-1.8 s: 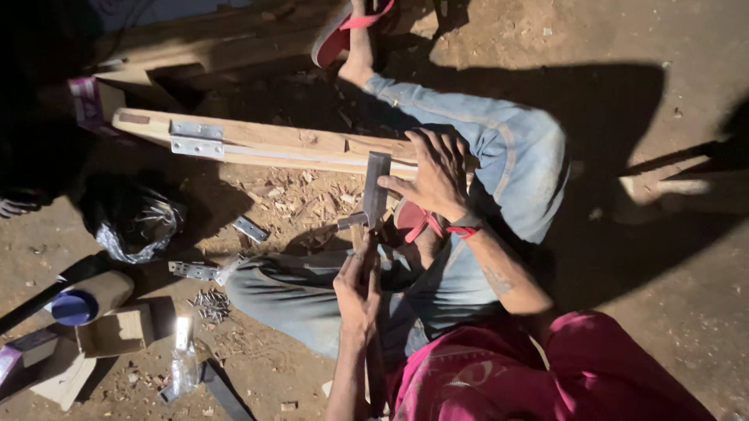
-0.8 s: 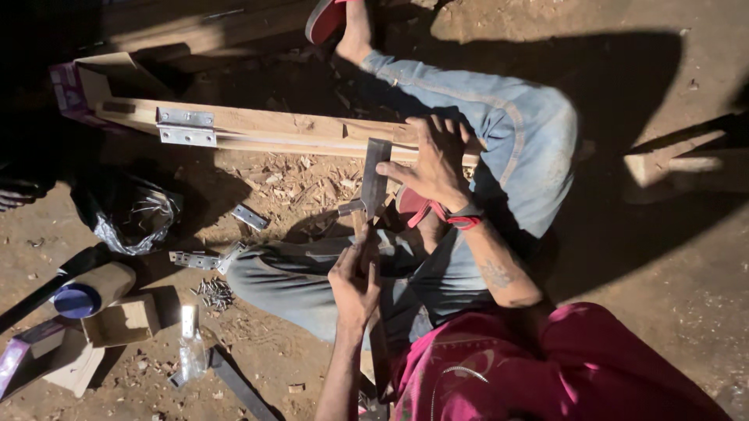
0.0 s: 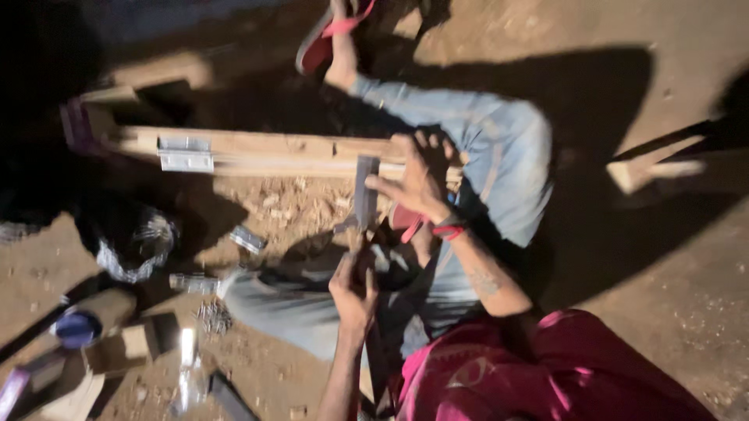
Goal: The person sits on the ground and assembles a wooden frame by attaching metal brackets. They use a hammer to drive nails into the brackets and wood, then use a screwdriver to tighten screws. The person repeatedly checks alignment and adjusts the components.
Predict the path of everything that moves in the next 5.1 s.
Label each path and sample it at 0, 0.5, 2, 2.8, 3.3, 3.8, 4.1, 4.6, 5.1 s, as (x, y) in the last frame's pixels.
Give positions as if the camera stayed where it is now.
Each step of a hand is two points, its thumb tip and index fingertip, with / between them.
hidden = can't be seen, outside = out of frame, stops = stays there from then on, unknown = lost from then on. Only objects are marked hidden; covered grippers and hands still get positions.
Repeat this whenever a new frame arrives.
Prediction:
wide chisel with orange handle: (364, 225) (364, 213) (364, 218) (369, 216) (350, 220) (349, 218) (352, 212) (349, 213) (362, 224)
left hand: (366, 268)/(363, 246) (369, 250)/(361, 233) (364, 265)/(360, 238) (375, 251)/(363, 232) (353, 256)/(344, 235) (352, 253)/(343, 235) (355, 248)/(347, 233) (351, 251)/(345, 227) (367, 258)/(357, 239)
right hand: (373, 187)/(398, 145) outside (367, 176)/(390, 136) (366, 172)/(389, 135) (346, 178)/(370, 129) (346, 173)/(372, 133) (350, 167)/(375, 135) (354, 165)/(375, 128) (364, 180)/(391, 128)

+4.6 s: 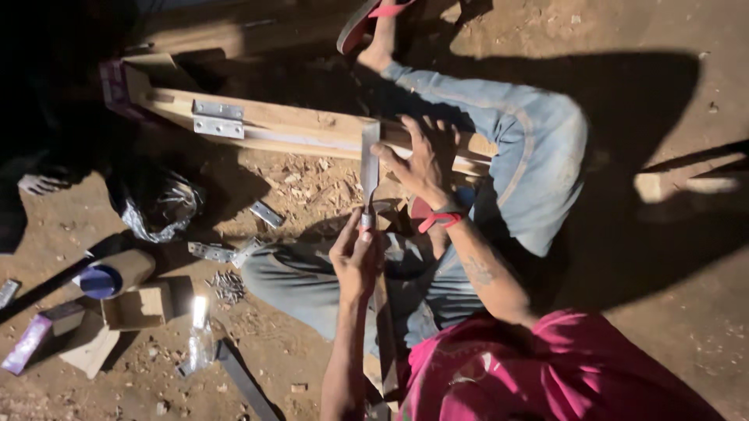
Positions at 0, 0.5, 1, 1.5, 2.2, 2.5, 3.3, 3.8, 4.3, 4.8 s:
wide chisel with orange handle: (369, 196) (380, 209) (377, 208) (382, 206) (382, 209) (386, 201) (389, 201) (390, 191) (374, 193) (373, 197)
left hand: (367, 235)/(363, 211) (382, 243)/(374, 223) (377, 242)/(372, 224) (383, 238)/(376, 219) (386, 245)/(378, 222) (388, 237)/(378, 216) (390, 239)/(383, 217) (392, 225)/(385, 204) (379, 232)/(368, 211) (377, 240)/(368, 213)
right hand: (378, 149)/(403, 114) (387, 165)/(419, 116) (386, 165)/(417, 127) (388, 159)/(419, 126) (387, 165)/(416, 116) (390, 159)/(423, 109) (393, 157)/(426, 125) (395, 147)/(425, 116) (374, 113)/(376, 83) (312, 47)/(333, 46)

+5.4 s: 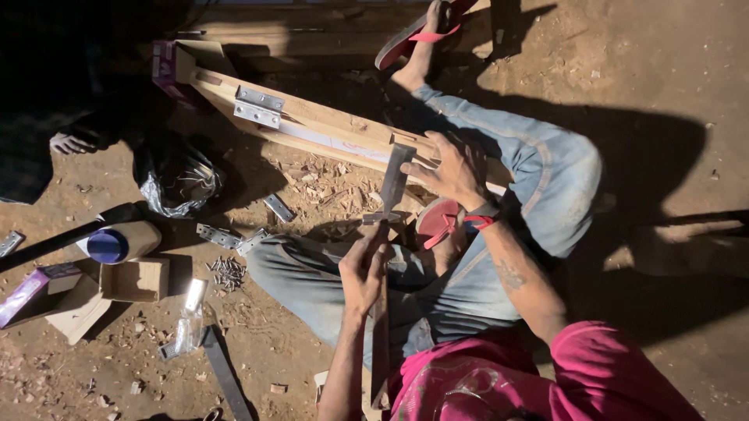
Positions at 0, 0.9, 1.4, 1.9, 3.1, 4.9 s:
wide chisel with orange handle: (387, 207) (378, 201) (354, 227) (367, 240) (401, 207) (291, 243)
left hand: (381, 248)/(379, 231) (369, 234)/(365, 210) (353, 259)/(346, 238) (364, 269)/(356, 248) (396, 250)/(389, 224) (344, 225)/(334, 221)
right hand: (403, 171)/(427, 133) (414, 151)/(434, 127) (408, 136)/(408, 133) (438, 96)/(445, 56) (443, 162)/(455, 149) unknown

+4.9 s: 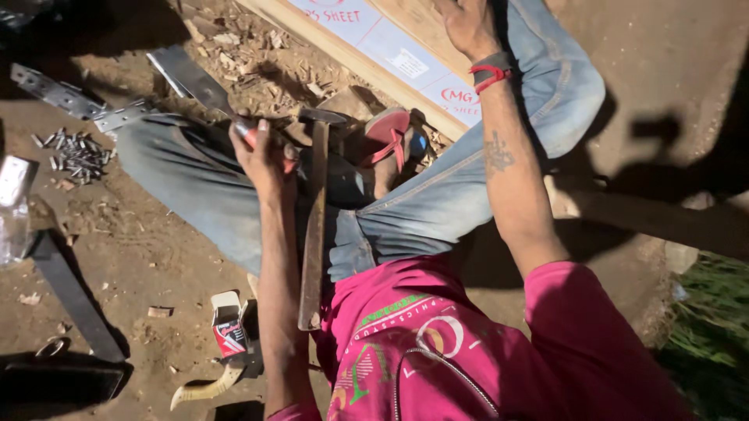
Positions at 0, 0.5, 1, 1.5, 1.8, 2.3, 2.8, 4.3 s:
wide chisel with orange handle: (222, 108) (285, 87) (284, 94) (287, 76) stops
wooden frame with white panel: hidden hidden (383, 47) (327, 6) (323, 6) outside (327, 5) (327, 5)
steel butt hinge: (167, 75) (167, 75) (167, 75) (167, 75) (157, 61) (162, 56) (331, 83) (329, 96)
left hand: (267, 120)/(253, 113) (318, 128)/(296, 107) (317, 119)/(295, 101) (316, 72)/(315, 78) (209, 55)/(173, 44) (150, 46)/(133, 44) (321, 75)/(312, 54) (320, 99)/(319, 76)

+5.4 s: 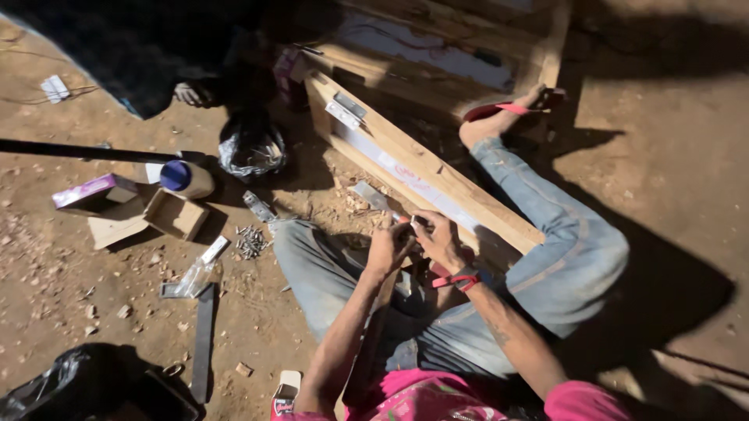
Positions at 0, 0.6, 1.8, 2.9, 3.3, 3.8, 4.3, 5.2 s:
wooden frame with white panel: (415, 173) (415, 173) (415, 173) (415, 173) (415, 173) (415, 173) (415, 173) (394, 163)
steel butt hinge: (411, 226) (412, 227) (415, 225) (411, 226) (412, 228) (408, 227) (382, 204) (437, 195)
left hand: (413, 237)/(411, 224) (410, 245)/(408, 223) (419, 253)/(409, 220) (397, 236)/(392, 208) (397, 229)/(395, 211) (407, 233)/(403, 221) (382, 208)/(372, 200) (433, 198)/(419, 199)
right hand: (410, 219)/(410, 207) (418, 232)/(418, 212) (420, 230)/(416, 211) (423, 226)/(427, 198) (428, 221)/(433, 194) (423, 222)/(422, 219) (437, 211)/(436, 204) (467, 183)/(463, 182)

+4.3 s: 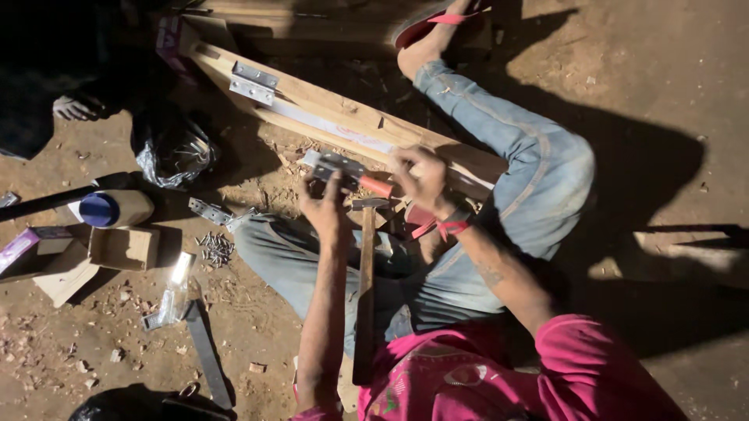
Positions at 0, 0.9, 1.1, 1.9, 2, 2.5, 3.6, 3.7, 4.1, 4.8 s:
wooden frame with white panel: (345, 126) (335, 123) (335, 123) (335, 121) (335, 121) (335, 121) (327, 124) (327, 123) (329, 124) (331, 134)
steel butt hinge: (337, 170) (392, 143) (392, 143) (394, 146) (391, 146) (374, 143) (390, 138) (390, 139) (393, 141) (404, 153)
left hand: (338, 174)/(325, 167) (389, 146)/(375, 152) (390, 143)/(380, 145) (383, 143)/(382, 144) (379, 146)/(378, 147) (377, 141)/(372, 136) (380, 134)/(366, 139) (379, 133)/(367, 139) (382, 133)/(375, 141) (394, 149)/(389, 155)
right hand: (396, 160)/(393, 153) (421, 119)/(416, 118) (412, 129)/(417, 128) (404, 135)/(409, 118) (401, 164)/(404, 131) (395, 156)/(397, 146) (409, 134)/(422, 141) (402, 133)/(419, 139) (393, 132)/(395, 124) (406, 149)/(404, 138)

